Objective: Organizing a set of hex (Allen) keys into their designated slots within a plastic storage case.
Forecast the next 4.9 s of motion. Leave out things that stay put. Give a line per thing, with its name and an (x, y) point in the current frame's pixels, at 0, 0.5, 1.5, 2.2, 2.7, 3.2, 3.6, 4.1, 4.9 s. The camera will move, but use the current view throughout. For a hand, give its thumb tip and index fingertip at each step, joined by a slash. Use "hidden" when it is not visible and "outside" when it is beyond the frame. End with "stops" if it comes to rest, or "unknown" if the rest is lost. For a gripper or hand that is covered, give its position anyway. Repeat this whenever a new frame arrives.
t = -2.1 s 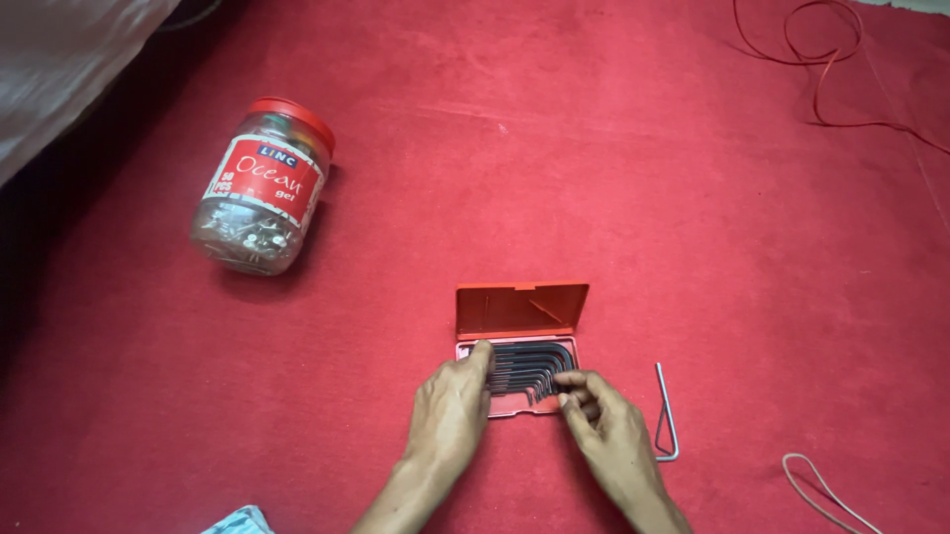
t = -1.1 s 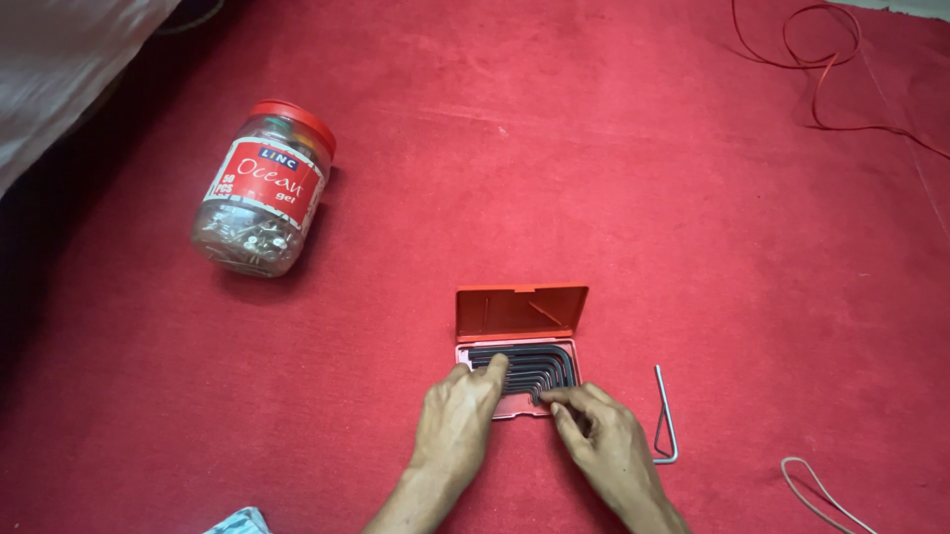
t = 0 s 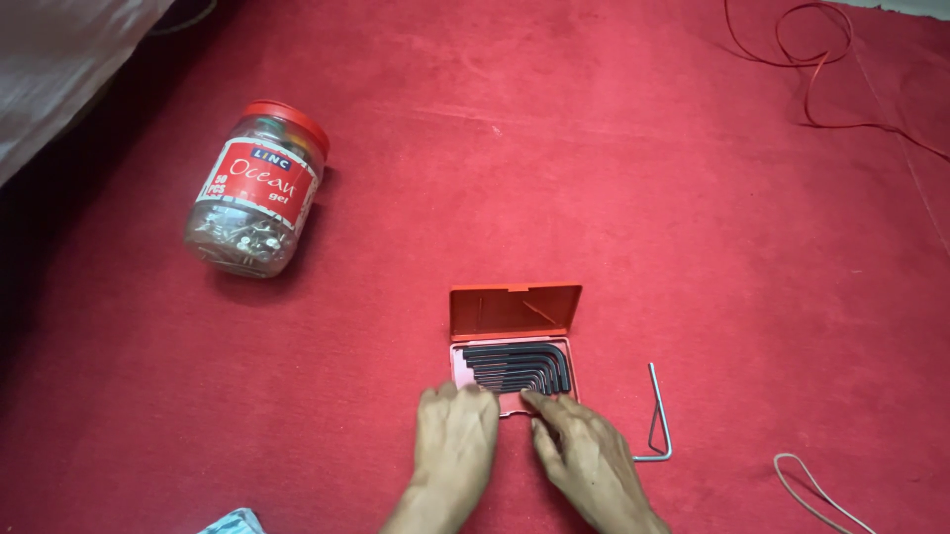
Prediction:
left hand: (476, 424)/(482, 411) (488, 442)/(475, 413) (492, 460)/(477, 394) (483, 434)/(482, 392) (476, 400)/(472, 384) (474, 392)/(477, 379) (481, 403)/(479, 389) (476, 400)/(485, 389) (481, 413)/(479, 411)
right hand: (537, 423)/(529, 390) (540, 426)/(527, 388) (525, 444)/(513, 386) (537, 424)/(516, 377) (550, 400)/(546, 378) (533, 407)/(532, 390) (534, 410)/(537, 397) (532, 419)/(533, 421) (535, 418)/(538, 430)

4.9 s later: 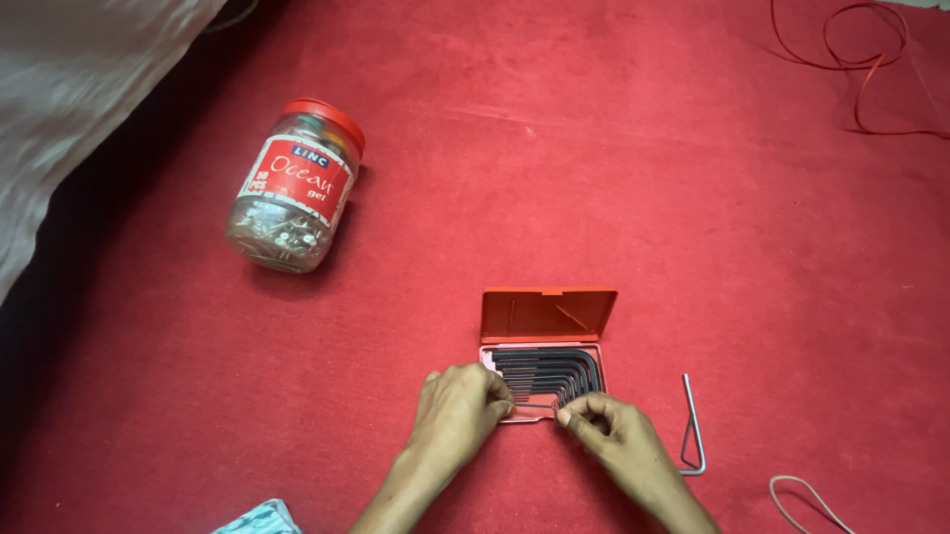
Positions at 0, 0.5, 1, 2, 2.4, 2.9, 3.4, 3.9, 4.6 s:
small black hex key: (531, 405) (524, 402) (531, 473) (525, 490) stops
thin black hex key: (555, 412) hidden hidden hidden (546, 400) (543, 397) (543, 396) (539, 395) (534, 398)
left hand: (508, 408)/(506, 407) (491, 402)/(495, 394) (495, 461)/(500, 455) (522, 410)/(529, 394) (521, 402)/(517, 400) (514, 394)/(511, 399) (516, 397)/(509, 400) (516, 400)/(511, 403) (510, 398)/(499, 397)
right hand: (563, 417)/(564, 430) (571, 410)/(564, 413) (728, 415)/(736, 425) (602, 428)/(602, 422) (575, 411)/(568, 403) (605, 398)/(594, 388) (586, 409)/(577, 392) (570, 425)/(553, 390) (567, 429)/(550, 387)

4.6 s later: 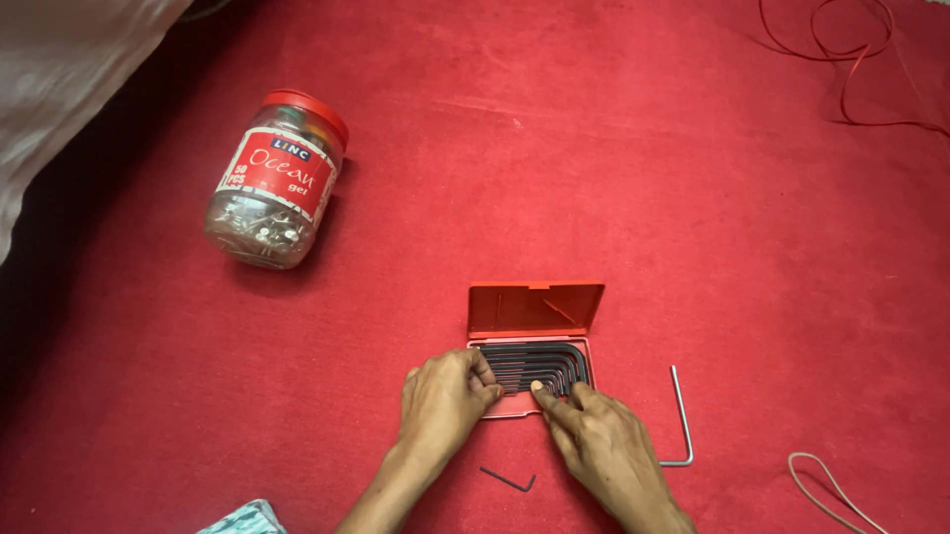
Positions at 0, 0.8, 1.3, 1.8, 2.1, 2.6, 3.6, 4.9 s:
left hand: (496, 391)/(485, 391) (496, 389)/(485, 387) (496, 390)/(483, 388) (495, 387)/(479, 390) (492, 387)/(479, 388) (487, 370)/(471, 374) (467, 361)/(465, 361) (509, 416)/(505, 415)
right hand: (552, 421)/(536, 380) (572, 406)/(563, 389) (552, 408)/(547, 386) (547, 401)/(549, 393) (543, 397)/(546, 392) (571, 383)/(569, 372) (608, 464)/(611, 452) (557, 416)/(556, 403)

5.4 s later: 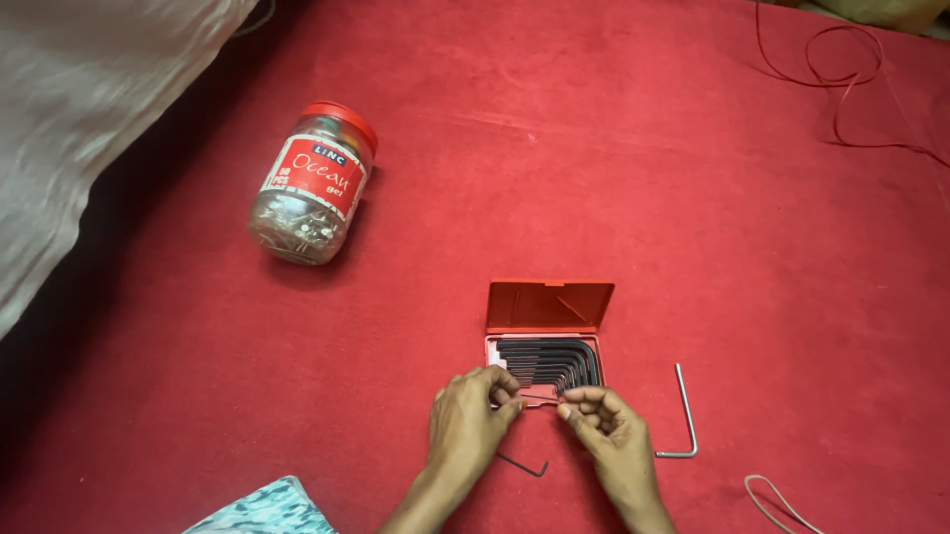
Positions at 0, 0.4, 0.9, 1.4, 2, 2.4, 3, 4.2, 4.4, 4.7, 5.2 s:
left hand: (515, 400)/(509, 398) (517, 401)/(512, 400) (509, 393)/(508, 393) (515, 395)/(512, 395) (513, 396)/(510, 397) (514, 394)/(510, 395) (516, 389)/(510, 392) (514, 391)/(509, 393) (513, 392)/(509, 394) (511, 392)/(509, 390) (530, 418)/(535, 384)
right hand: (567, 412)/(568, 396) (570, 411)/(571, 395) (595, 397)/(594, 379) (588, 402)/(584, 384) (569, 422)/(558, 397) (563, 430)/(551, 382) (562, 435)/(549, 382) (564, 450)/(540, 385) (564, 451)/(540, 384) (565, 448)/(537, 387) (569, 451)/(547, 390)

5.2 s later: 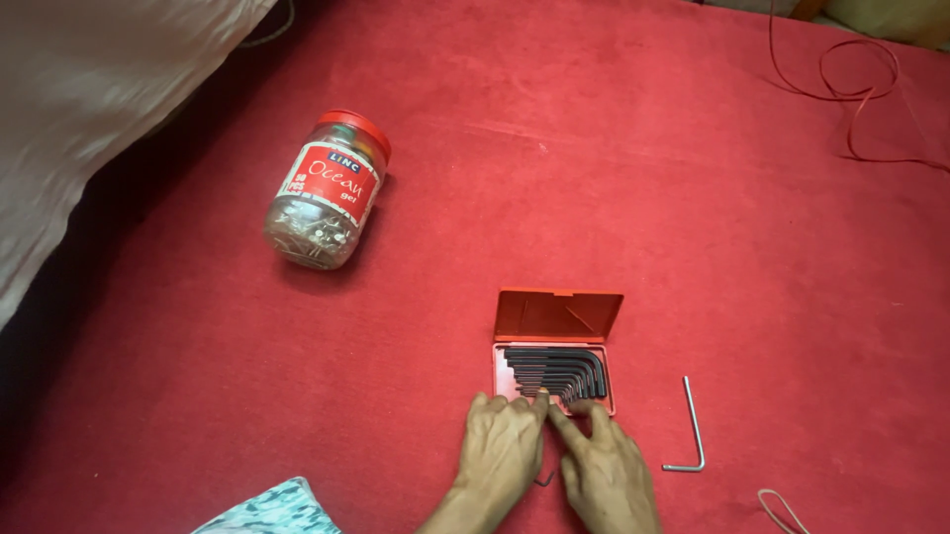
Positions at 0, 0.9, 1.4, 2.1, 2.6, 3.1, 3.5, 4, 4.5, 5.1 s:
left hand: (534, 425)/(539, 391) (526, 440)/(540, 391) (529, 443)/(542, 395) (542, 473)/(541, 402) (543, 471)/(543, 401) (540, 466)/(546, 401) (538, 465)/(544, 406) (535, 447)/(543, 398) (533, 466)/(544, 399) (534, 461)/(528, 396)
right hand: (573, 459)/(552, 397) (575, 452)/(562, 396) (565, 422)/(570, 409) (561, 407)/(574, 407) (565, 410)/(574, 408) (564, 408)/(579, 406) (563, 410)/(579, 408) (565, 416)/(576, 417) stops

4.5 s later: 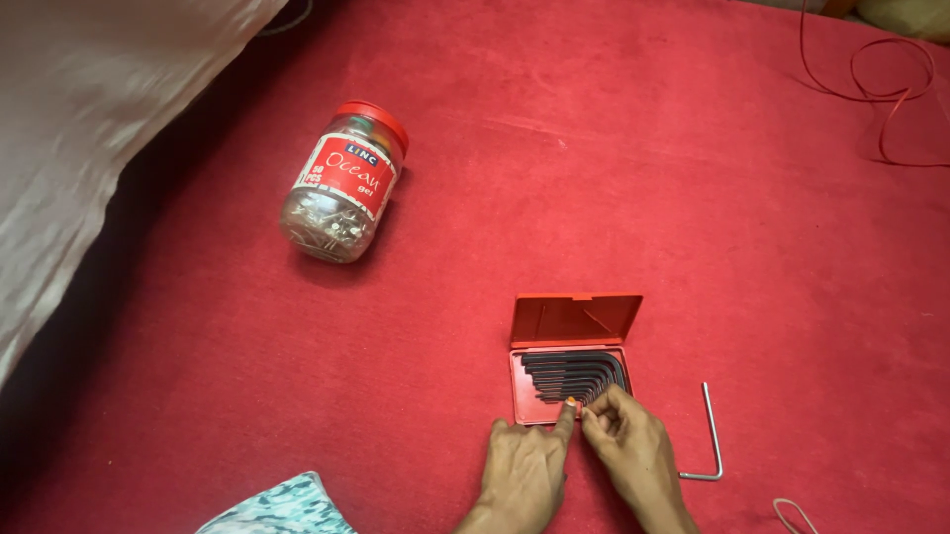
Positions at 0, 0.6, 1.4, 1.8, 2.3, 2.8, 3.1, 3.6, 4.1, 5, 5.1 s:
small black hex key: hidden hidden hidden hidden hidden hidden hidden hidden (539, 474) (600, 467) hidden
left hand: (549, 466)/(562, 398) (551, 461)/(546, 395) (550, 463)/(547, 399) (551, 471)/(551, 404) (553, 466)/(550, 402) (551, 472)/(551, 402) (547, 471)/(548, 399) (547, 472)/(548, 403) (513, 402)/(494, 367) (513, 457)/(497, 403) (508, 466)/(499, 408)
right hand: (586, 415)/(598, 420) (586, 415)/(594, 420) (586, 414)/(596, 417) (604, 409)/(599, 402) (591, 422)/(578, 392) (579, 434)/(574, 399) (592, 438)/(582, 402) (597, 431)/(589, 408) (566, 492)/(563, 471) (623, 479)/(628, 472) (634, 474)/(636, 459)

